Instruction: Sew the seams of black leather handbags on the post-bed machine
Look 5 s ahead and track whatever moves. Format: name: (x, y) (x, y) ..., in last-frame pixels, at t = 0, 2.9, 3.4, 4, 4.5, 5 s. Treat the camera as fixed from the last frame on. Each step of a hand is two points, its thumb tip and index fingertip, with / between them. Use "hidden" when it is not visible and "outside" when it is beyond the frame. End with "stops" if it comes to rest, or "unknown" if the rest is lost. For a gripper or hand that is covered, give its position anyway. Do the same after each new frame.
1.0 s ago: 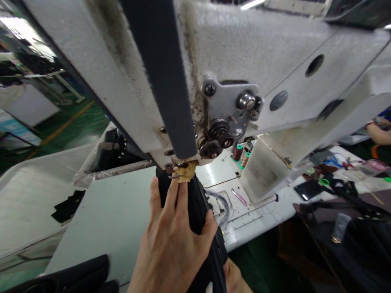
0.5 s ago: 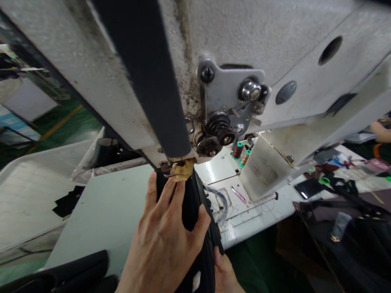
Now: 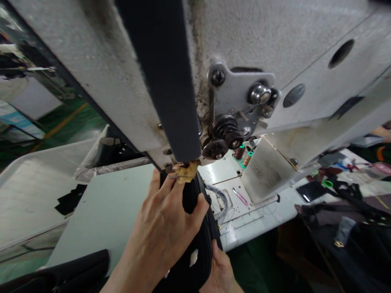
black leather handbag: (194, 232) hidden hidden (163, 233) (160, 236) (171, 226)
pink thread snips: (241, 197) (241, 197) (241, 197) (239, 194) (223, 183) (201, 200)

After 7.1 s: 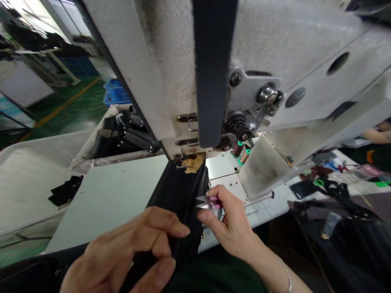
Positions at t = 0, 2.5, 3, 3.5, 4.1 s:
black leather handbag: (31, 275) (31, 275) (31, 275) outside (58, 243)
pink thread snips: (210, 203) (216, 185) hidden hidden hidden
right hand: (197, 214)/(209, 210) (214, 188)/(213, 186) unknown

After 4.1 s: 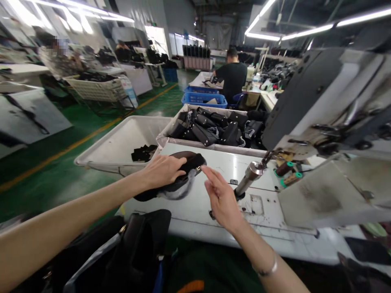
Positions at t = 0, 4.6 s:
black leather handbag: (174, 175) (245, 200)
left hand: (184, 173)/(181, 166) (262, 162)/(258, 152)
right hand: (209, 184)/(202, 171) (264, 234)/(253, 256)

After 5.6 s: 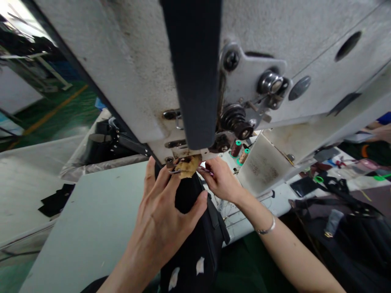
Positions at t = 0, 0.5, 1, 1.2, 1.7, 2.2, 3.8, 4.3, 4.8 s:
black leather handbag: (194, 236) (193, 235) (198, 233) (198, 234) (197, 233) (195, 233) (190, 204) (191, 198) (191, 193)
pink thread snips: (206, 172) (222, 163) (221, 165) (221, 165) (222, 166) (222, 166) hidden hidden (213, 234)
left hand: (201, 190)/(191, 170) (199, 190)/(191, 170) (200, 189)/(194, 171) (199, 190)/(193, 170) (199, 188)/(193, 173) (199, 189)/(197, 168) (212, 218)/(186, 178) (209, 214)/(186, 181) (205, 200)/(189, 171)
right hand: (200, 169)/(197, 168) (205, 168)/(209, 169) (199, 178)/(201, 176) stops

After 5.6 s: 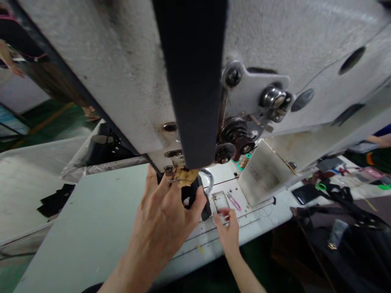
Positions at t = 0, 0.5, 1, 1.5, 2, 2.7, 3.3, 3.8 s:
black leather handbag: (191, 194) (190, 192) (188, 196) (186, 192) (186, 192) (171, 185) (170, 193) (162, 192)
left hand: (197, 187)/(189, 169) (196, 185)/(191, 165) (191, 199)/(185, 181) (164, 223)/(186, 197) (166, 216)/(185, 191) (177, 216)/(194, 188) (165, 182)/(184, 169) (168, 188)/(177, 172)
right hand: (214, 217)/(217, 216) (205, 200)/(199, 189) (204, 195)/(197, 209) (203, 195)/(201, 210) (199, 193)/(201, 210) (193, 184)/(199, 197) (177, 185)/(196, 178) (180, 188)/(196, 184)

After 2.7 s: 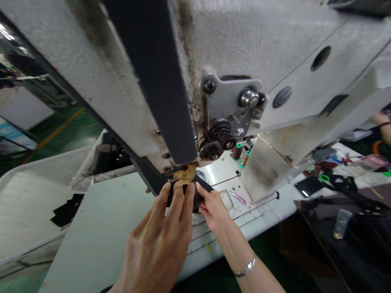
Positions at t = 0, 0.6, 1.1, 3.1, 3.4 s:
black leather handbag: (174, 186) (174, 193) (166, 193) (110, 205) (121, 232)
left hand: (180, 213)/(195, 186) (168, 183)/(185, 170) (171, 188)/(178, 173) unknown
right hand: (195, 184)/(202, 196) (179, 185)/(197, 178) (182, 188)/(197, 183) (189, 194)/(197, 179) (186, 192)/(199, 177)

